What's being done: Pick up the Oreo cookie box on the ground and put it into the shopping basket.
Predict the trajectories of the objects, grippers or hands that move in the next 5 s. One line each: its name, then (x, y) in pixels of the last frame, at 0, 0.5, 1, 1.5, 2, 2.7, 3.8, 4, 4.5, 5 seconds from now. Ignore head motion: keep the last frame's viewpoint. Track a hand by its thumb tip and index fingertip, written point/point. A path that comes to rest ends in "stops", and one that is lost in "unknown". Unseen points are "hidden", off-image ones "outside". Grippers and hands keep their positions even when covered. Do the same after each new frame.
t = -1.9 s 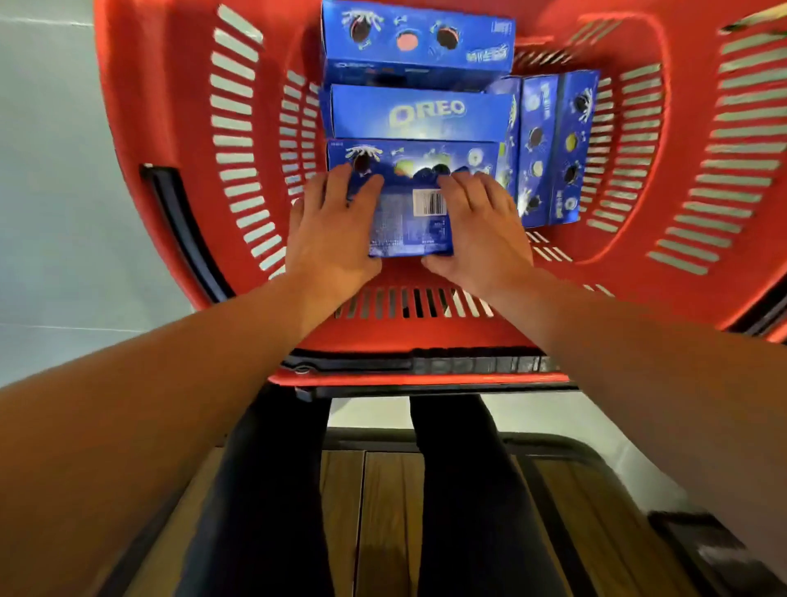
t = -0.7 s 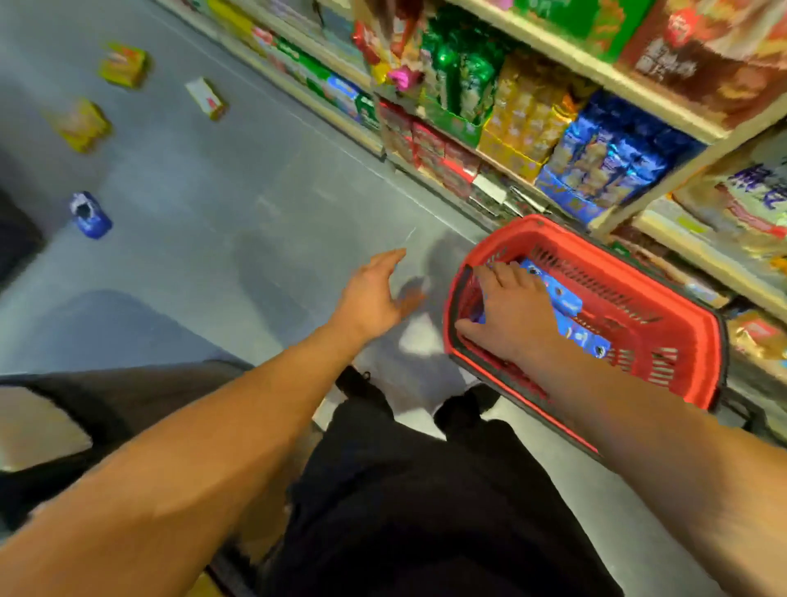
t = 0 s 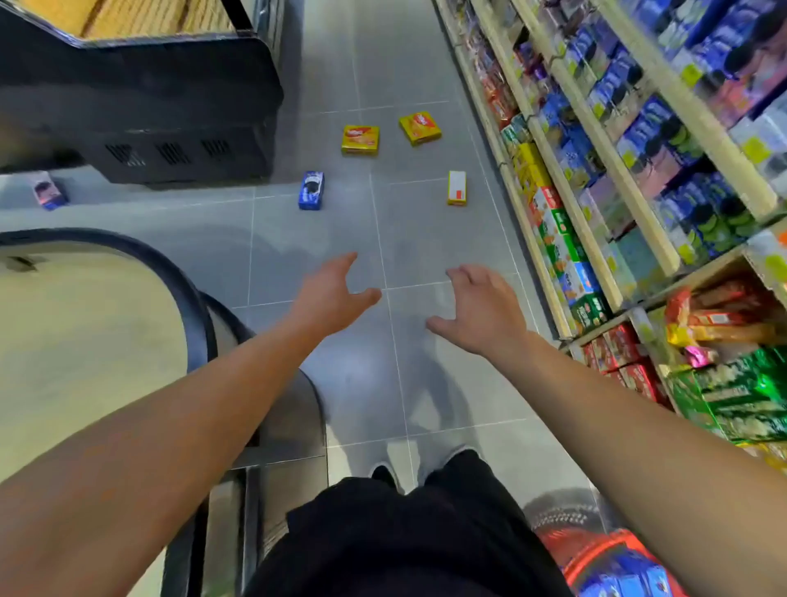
blue and white Oreo cookie box: (311, 190) (311, 190) (311, 190) (311, 190) (311, 190) (313, 194) (301, 202) (305, 198) (285, 142) (302, 119)
left hand: (378, 289)/(354, 250) (296, 181)/(261, 163) (261, 123)/(229, 117) (260, 103)/(234, 102) (294, 152)/(270, 155) (311, 199)/(292, 194) (295, 199)/(285, 198) (297, 196)/(287, 196) (277, 131)/(264, 141) (308, 105)/(294, 124)
right hand: (426, 318)/(450, 270) (354, 185)/(355, 150) (309, 117)/(301, 95) (291, 97)/(283, 85) (314, 145)/(300, 138) (324, 193)/(299, 187) (308, 192)/(301, 189) (309, 185)/(302, 183) (288, 122)/(274, 128) (294, 92)/(276, 112)

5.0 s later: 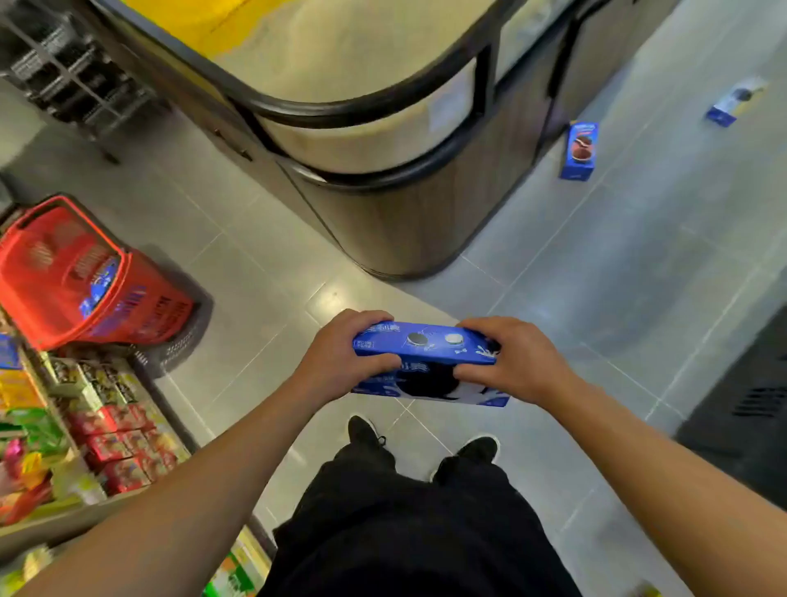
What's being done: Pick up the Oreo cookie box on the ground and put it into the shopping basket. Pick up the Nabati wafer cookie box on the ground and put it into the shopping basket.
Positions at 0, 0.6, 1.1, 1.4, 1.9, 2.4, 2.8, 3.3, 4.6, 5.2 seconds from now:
blue and white Oreo cookie box: (428, 358) (37, 384) outside outside outside outside (32, 268) (76, 280) outside hidden
left hand: (397, 357)/(391, 319) (59, 396)/(32, 370) outside outside outside outside (53, 289)/(44, 290) (87, 291)/(85, 296) outside (119, 280)/(149, 237)
right hand: (453, 370)/(456, 331) (122, 348)/(115, 306) (15, 281)/(3, 256) outside outside outside (69, 262)/(62, 255) (112, 278)/(113, 271) (30, 216)/(55, 184) (163, 348)/(214, 332)

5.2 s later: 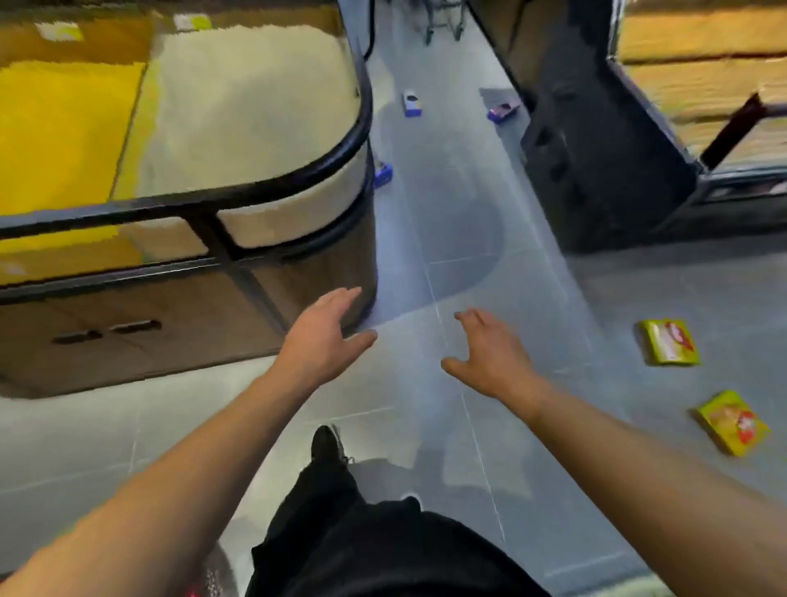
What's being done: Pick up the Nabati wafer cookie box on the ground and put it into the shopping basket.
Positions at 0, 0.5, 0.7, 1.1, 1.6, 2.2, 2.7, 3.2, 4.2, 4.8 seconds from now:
small narrow yellow Nabati wafer box: hidden (646, 488) (646, 488) (646, 488) (646, 488) (646, 488) (640, 488) (716, 477) outside (571, 430)
left hand: (373, 332)/(357, 286) (541, 285)/(541, 256) (594, 303)/(601, 279) (720, 368)/(732, 354) (771, 440)/(786, 435) (651, 456)/(678, 474) (638, 480)/(657, 506) (707, 459)/(734, 490) outside (661, 532)/(668, 583)
right hand: (442, 359)/(459, 313) (584, 347)/(615, 330) (623, 369)/(660, 366) (730, 459)/(765, 476) (768, 492)/(785, 517) (645, 474)/(652, 497) (612, 472)/(631, 507) (688, 468)/(718, 503) (770, 457)/outside (486, 413)/(456, 429)

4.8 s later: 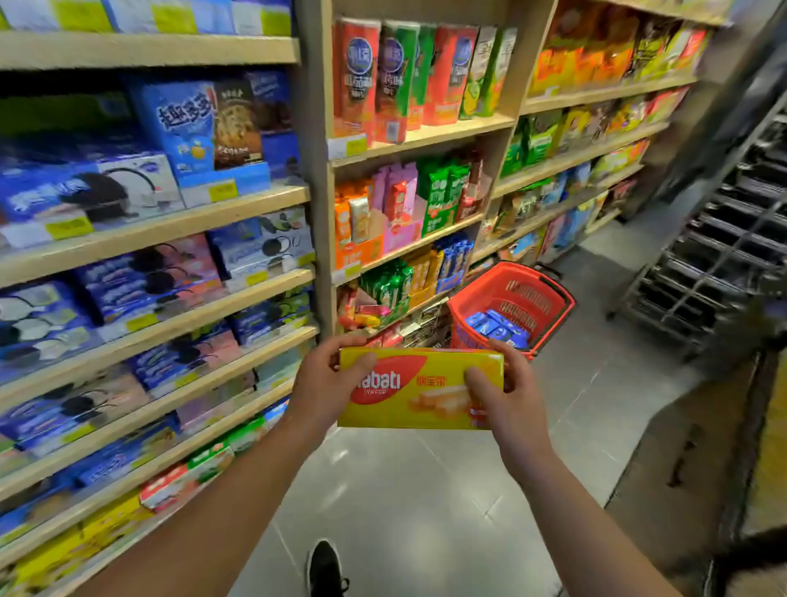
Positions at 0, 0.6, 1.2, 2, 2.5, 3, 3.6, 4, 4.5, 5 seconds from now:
small narrow yellow Nabati wafer box: (421, 388) (497, 251) (577, 241) (574, 202) (561, 222) (547, 271) (512, 312) (509, 316) (518, 317) (518, 317)
left hand: (373, 350)/(365, 336) (469, 222)/(464, 218) (552, 220)/(545, 215) (553, 195)/(548, 191) (547, 216)/(537, 216) (535, 267)/(524, 265) (508, 306)/(500, 301) (506, 304)/(496, 303) (531, 263)/(519, 260) (568, 201)/(549, 195)
right hand: (470, 372)/(485, 344) (536, 243)/(549, 232) (606, 239)/(613, 227) (591, 198)/(592, 187) (574, 217)/(569, 212) (566, 269)/(560, 268) (525, 321)/(522, 316) (523, 322)/(520, 320) (546, 271)/(537, 264) (576, 213)/(566, 198)

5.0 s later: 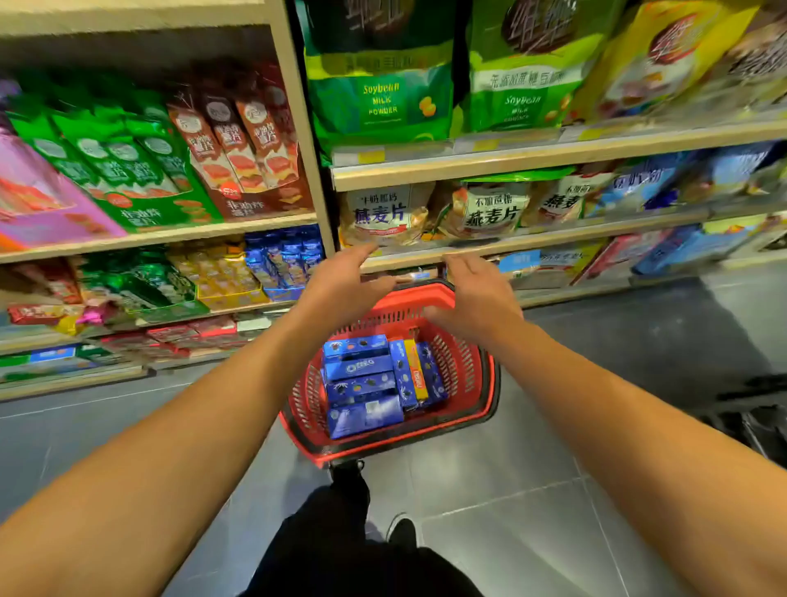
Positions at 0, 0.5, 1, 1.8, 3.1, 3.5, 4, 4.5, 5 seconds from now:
left hand: (393, 278)/(376, 240) (363, 320)/(328, 263) (209, 370)/(171, 304) outside outside outside outside outside outside
right hand: (425, 308)/(448, 255) (421, 348)/(446, 265) (290, 380)/(316, 283) outside outside outside outside outside outside

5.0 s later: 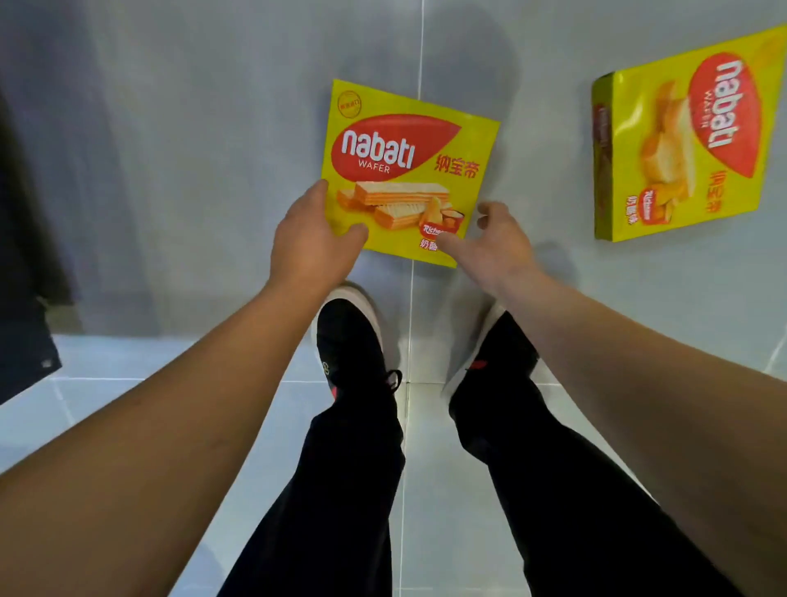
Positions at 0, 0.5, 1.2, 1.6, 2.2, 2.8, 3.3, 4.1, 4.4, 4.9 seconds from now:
large square yellow Nabati wafer box: (407, 172) (448, 203) hidden hidden hidden hidden outside outside outside outside
left hand: (361, 224)/(330, 184) (397, 250)/(377, 199) unknown
right hand: (435, 235)/(471, 211) (488, 247)/(507, 237) unknown

